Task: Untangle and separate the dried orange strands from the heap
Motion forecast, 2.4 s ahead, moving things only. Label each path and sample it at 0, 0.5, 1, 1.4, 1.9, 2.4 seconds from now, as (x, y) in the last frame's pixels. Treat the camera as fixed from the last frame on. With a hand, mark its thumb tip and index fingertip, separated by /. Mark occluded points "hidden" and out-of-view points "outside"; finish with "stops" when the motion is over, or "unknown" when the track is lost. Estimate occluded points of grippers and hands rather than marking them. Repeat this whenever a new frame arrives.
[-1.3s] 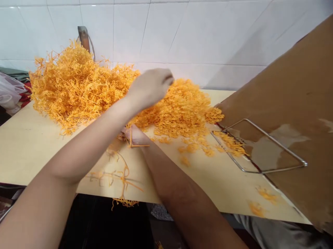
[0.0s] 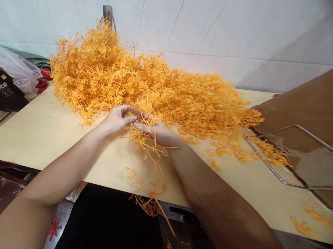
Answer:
tangled bunch of orange strands: (147, 140) (147, 140) (146, 149) (145, 136) (152, 132) (145, 135)
left hand: (137, 119)/(139, 115) (134, 113)/(133, 118) unknown
right hand: (134, 125)/(134, 121) (133, 123)/(137, 129) (125, 145)/(131, 148) (133, 127)/(134, 130) (142, 113)/(146, 121) (138, 120)/(135, 121)

